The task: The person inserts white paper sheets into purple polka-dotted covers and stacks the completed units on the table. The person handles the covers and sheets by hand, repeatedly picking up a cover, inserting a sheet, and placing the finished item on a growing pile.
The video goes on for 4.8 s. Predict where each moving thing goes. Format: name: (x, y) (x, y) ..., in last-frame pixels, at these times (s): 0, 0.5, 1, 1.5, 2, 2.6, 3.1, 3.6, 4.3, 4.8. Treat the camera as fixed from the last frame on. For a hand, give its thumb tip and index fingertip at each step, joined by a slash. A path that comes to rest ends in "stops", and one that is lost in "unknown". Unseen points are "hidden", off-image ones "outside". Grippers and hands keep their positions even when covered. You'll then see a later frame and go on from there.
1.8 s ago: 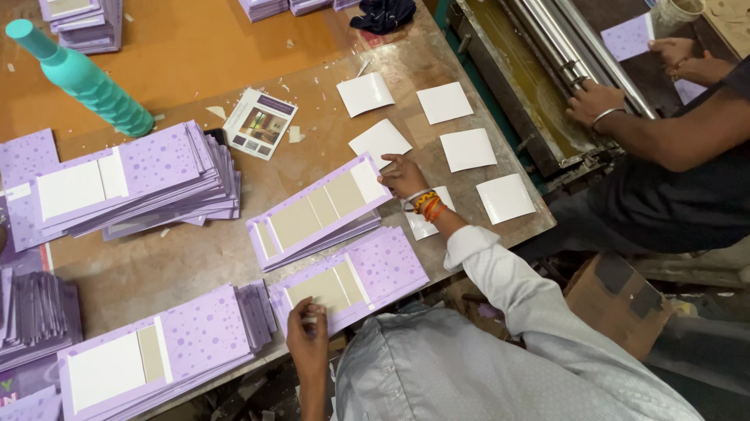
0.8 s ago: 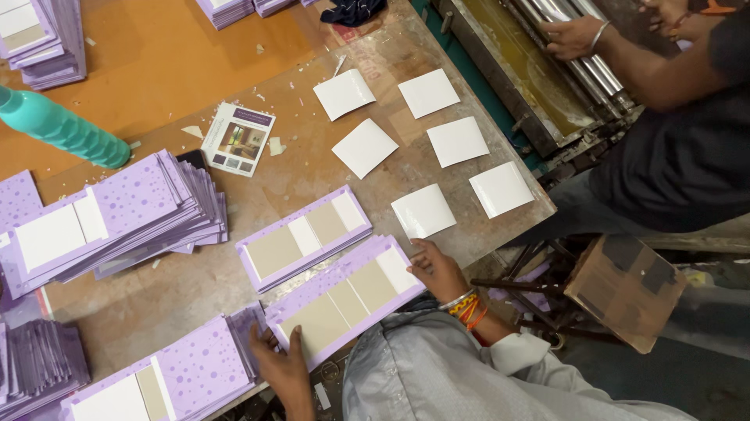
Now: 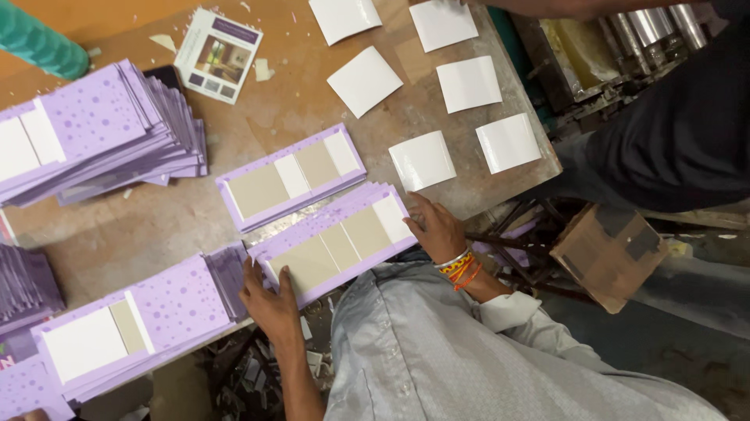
white-backed purple dotted sheet: (364, 82) (364, 82) (364, 82) (364, 82) (364, 82) (364, 82) (364, 82) (364, 82) (364, 82) (334, 78)
white-backed purple dotted sheet: (469, 83) (469, 83) (469, 83) (469, 83) (469, 83) (469, 83) (469, 83) (447, 76) (438, 95) (438, 95)
left hand: (286, 269)/(246, 257) (284, 267)/(246, 256) (294, 235)/(307, 207) (286, 244)/(269, 213) (281, 218)/(241, 205) (362, 242)/(303, 188) (282, 247)/(239, 219) (314, 237)/(281, 224) (338, 228)/(302, 206) (322, 237)/(285, 219)
right hand: (406, 219)/(411, 191) (404, 216)/(408, 191) (317, 320)/(326, 229) (323, 360)/(331, 243) (341, 322)/(342, 219) (370, 253)/(365, 175) (523, 80)/(486, 53) (488, 66)/(482, 62) (476, 54)/(438, 42) (381, 82)/(368, 78)

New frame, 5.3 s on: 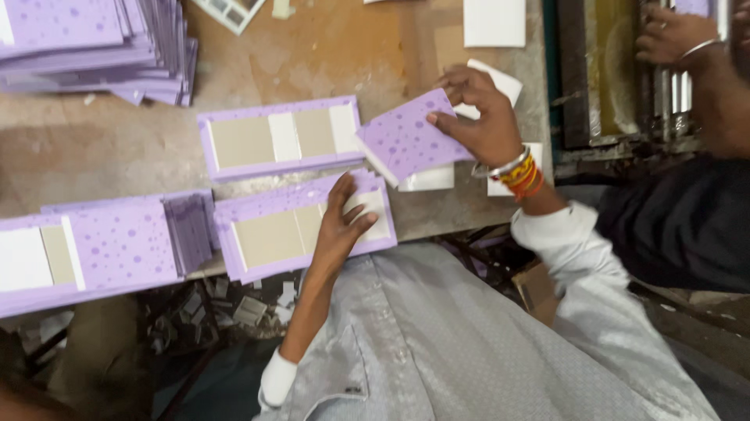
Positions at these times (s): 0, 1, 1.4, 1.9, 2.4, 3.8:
white-backed purple dotted sheet: (412, 138) (364, 217) (363, 216) stops
left hand: (372, 214)/(348, 176) (342, 236)/(327, 234) (338, 233)/(325, 233) (338, 235)/(323, 236) (339, 234)/(323, 236) (340, 232)/(299, 209)
right hand: (433, 119)/(441, 109) (378, 210)/(399, 207) (373, 205)/(396, 185) (375, 204)/(397, 181) (375, 204)/(396, 181) (387, 199)/(400, 169)

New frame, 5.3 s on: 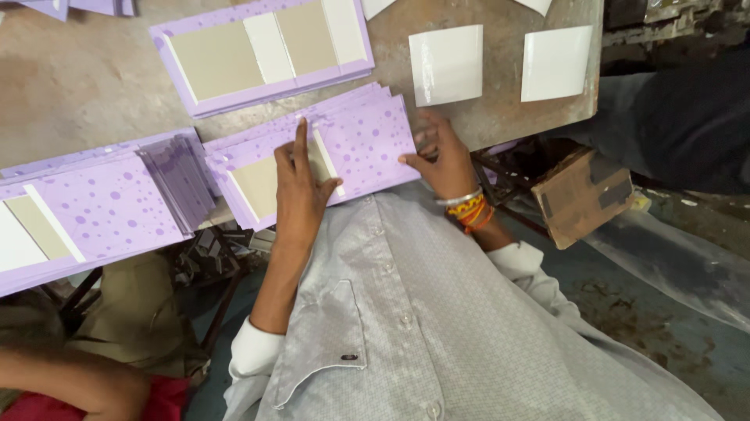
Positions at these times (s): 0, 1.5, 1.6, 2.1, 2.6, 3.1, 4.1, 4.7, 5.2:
purple cover with cardboard panels: (265, 49) (282, 19) (290, 27) (319, 156) (323, 157) (303, 160) stops
white-backed purple dotted sheet: hidden hidden hidden hidden hidden outside (390, 125) (364, 156) (364, 144)
left hand: (335, 184)/(298, 120) (235, 112)/(162, 96) (233, 105)/(146, 93) (270, 203)/(191, 165) (270, 188)/(210, 158) (263, 175)/(207, 160) (363, 144)/(356, 123) (360, 190)/(358, 165) (347, 171)/(335, 158)
right hand: (401, 159)/(422, 111) outside (410, 18)/outside (406, 145)/(442, 94) (476, 52)/(475, 6) outside (424, 124)/(420, 100) (391, 163)/(390, 108) (414, 161)/(421, 157)

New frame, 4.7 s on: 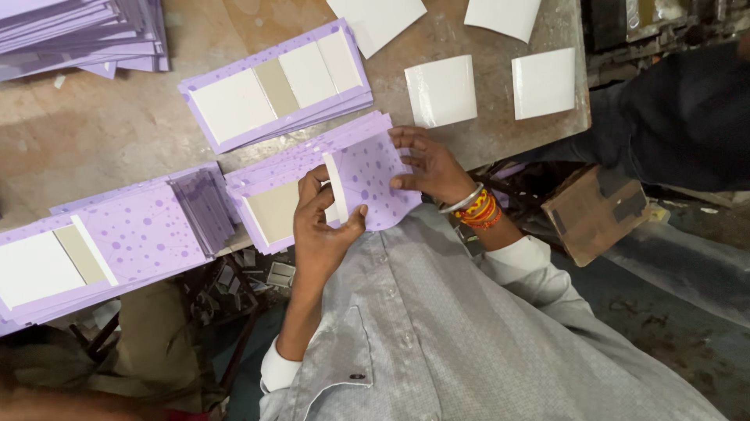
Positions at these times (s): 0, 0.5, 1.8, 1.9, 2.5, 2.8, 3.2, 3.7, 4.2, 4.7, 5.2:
purple cover with white panels: (275, 87) (275, 87) (275, 87) (275, 87) (275, 87) (275, 87) (275, 87) (275, 87) (275, 87) (275, 87) (278, 67)
white-backed purple dotted sheet: (370, 181) (371, 170) (365, 167) (366, 167) (367, 165) (368, 162) (371, 163) (369, 166) (363, 163) (378, 165) (378, 165)
left hand: (364, 212)/(361, 189) (353, 196)/(342, 185) (346, 195)/(330, 194) (346, 195)/(330, 194) (345, 197)/(330, 194) (347, 197)/(331, 195) (350, 194)/(319, 184) (349, 198)/(295, 164) (347, 193)/(292, 163) (319, 195)/(283, 170) (310, 166)/(279, 146)
right hand: (393, 186)/(390, 137) (415, 183)/(422, 179) (397, 181)/(416, 158) (399, 182)/(416, 159) (399, 183)/(416, 156) (399, 182)/(416, 156) (403, 185)/(413, 141) (387, 142)/(406, 103) (407, 192)/(419, 140) (348, 85)/(370, 33) (349, 62)/(360, 6)

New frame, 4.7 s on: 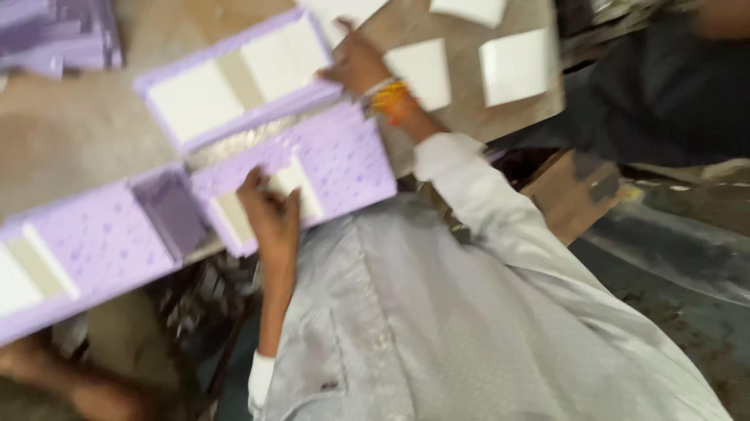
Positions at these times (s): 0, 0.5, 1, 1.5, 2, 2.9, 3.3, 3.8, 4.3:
purple cover with white panels: (238, 80) (245, 62) (248, 74) (268, 83) (319, 192) (304, 195) stops
white-backed purple dotted sheet: hidden outside outside hidden hidden hidden (410, 113) (353, 188) (353, 180)
left hand: (298, 195)/(259, 171) (286, 166)/(252, 147) (279, 163)/(246, 143) (215, 153)/(129, 150) (268, 226)/(194, 204) (313, 180)/(269, 158) (383, 170)/(350, 125) (342, 204)/(331, 198) (342, 204)/(326, 204)
right hand: (324, 77)/(344, 21) (323, 53)/outside (321, 59)/(332, 21) (387, 79)/(407, 17) (410, 164)/(425, 130) unknown

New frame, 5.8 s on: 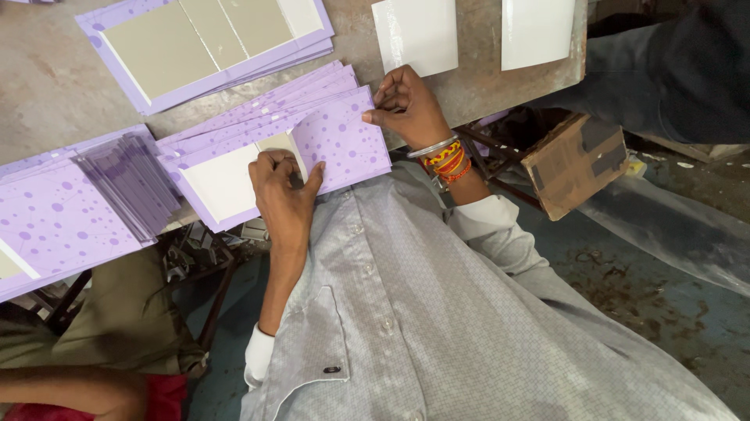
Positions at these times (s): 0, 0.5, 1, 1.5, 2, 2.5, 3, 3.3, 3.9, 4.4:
purple cover with cardboard panels: (209, 32) (209, 32) (209, 32) (209, 32) (227, 21) (294, 132) (318, 161) (319, 157) (322, 164) (322, 164)
white-backed purple dotted sheet: (340, 140) (336, 136) (340, 138) (321, 160) (334, 186) (334, 186) hidden hidden hidden hidden
white-backed purple dotted sheet: outside outside outside outside outside outside outside outside outside (363, 140)
left hand: (323, 170)/(304, 174) (324, 170)/(290, 159) (328, 167)/(257, 127) (319, 169)/(266, 131) (297, 167)/(272, 136) (215, 175)/(144, 166) (251, 182)/(173, 164) (253, 166)/(186, 139) (289, 149)/(241, 118) (354, 165)/(346, 154)
right hand: (366, 117)/(383, 90) (374, 138)/(388, 94) (376, 124)/(396, 66) (354, 37)/outside outside (426, 114)/(456, 59) (511, 51)/(512, 18) outside outside (414, 151)/(418, 145)

